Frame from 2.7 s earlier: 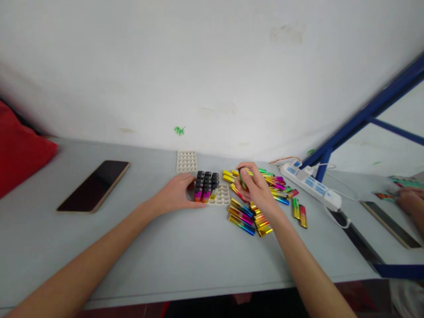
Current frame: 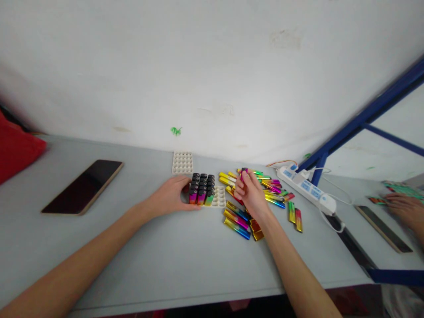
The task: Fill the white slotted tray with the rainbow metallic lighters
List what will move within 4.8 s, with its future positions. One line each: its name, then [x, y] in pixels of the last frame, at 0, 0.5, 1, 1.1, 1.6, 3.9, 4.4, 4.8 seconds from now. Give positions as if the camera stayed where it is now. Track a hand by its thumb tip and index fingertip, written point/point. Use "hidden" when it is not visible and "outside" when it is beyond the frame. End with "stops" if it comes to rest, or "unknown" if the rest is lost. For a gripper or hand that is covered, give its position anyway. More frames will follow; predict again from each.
magenta and gold metallic lighter: [243, 176] [242, 184] [224, 189] [221, 187] [220, 183] stops
blue and gold metallic lighter: hidden hidden hidden hidden hidden [229, 185] [220, 190] [219, 187]
right hand: [242, 171]/[240, 176] [230, 177]/[234, 193] [221, 183]/[228, 194] [220, 184]/[226, 194] [237, 193]/[237, 193] [223, 184]/[225, 194] [215, 193]/[218, 196] [221, 188]/[229, 200]

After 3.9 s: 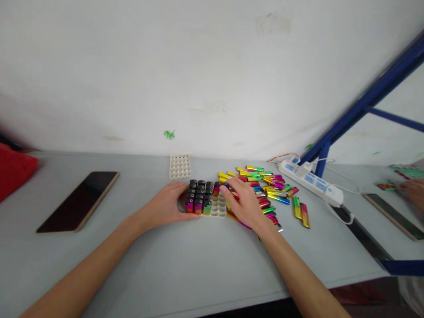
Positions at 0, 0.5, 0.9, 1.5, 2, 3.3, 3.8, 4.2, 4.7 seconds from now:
blue and gold metallic lighter: [227, 187] [219, 192] [218, 188] stops
gold metallic lighter: hidden hidden [261, 232] [264, 234] [254, 177] [240, 183] [225, 194] [218, 196] [216, 196]
right hand: [221, 186]/[225, 196] [215, 196]/[218, 198] [221, 190]/[230, 201] [274, 241]/[268, 233] [252, 174]/[249, 175] [241, 170]/[235, 189] [225, 186]/[226, 189] [220, 194]/[220, 190] [248, 175]/[246, 178]

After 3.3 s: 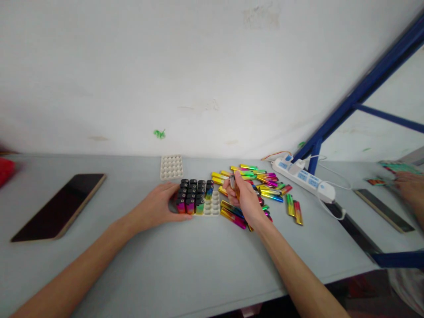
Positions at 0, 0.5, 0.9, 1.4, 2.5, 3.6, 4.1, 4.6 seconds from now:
gold metallic lighter: [233, 183] [218, 194] [210, 197] stops
gold metallic lighter: hidden hidden hidden hidden [247, 187] [231, 185] [231, 184] [223, 187]
left hand: [192, 216]/[178, 202] [191, 216]/[181, 201] [191, 217]/[180, 203] [192, 216]/[180, 202] [190, 215]/[183, 199] [190, 216]/[182, 200] [190, 216]/[182, 201] [190, 216]/[188, 195]
right hand: [232, 170]/[227, 189] [217, 186]/[218, 189] [212, 194]/[213, 190] [240, 175]/[239, 177] [248, 192]/[250, 189] [230, 174]/[238, 191] [226, 178]/[236, 194] [220, 184]/[222, 194]

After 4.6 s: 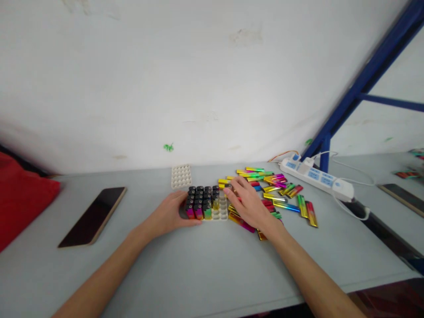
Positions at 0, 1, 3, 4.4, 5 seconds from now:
gold metallic lighter: [229, 192] [215, 203] stops
green and gold metallic lighter: hidden hidden [244, 190] [222, 213] [218, 213]
left hand: [201, 221]/[197, 202] [202, 221]/[190, 209] [200, 220]/[192, 206] unknown
right hand: [225, 188]/[229, 198] [236, 189]/[238, 194] [240, 179]/[245, 197] [213, 221]/[223, 216] [252, 172]/[248, 168]

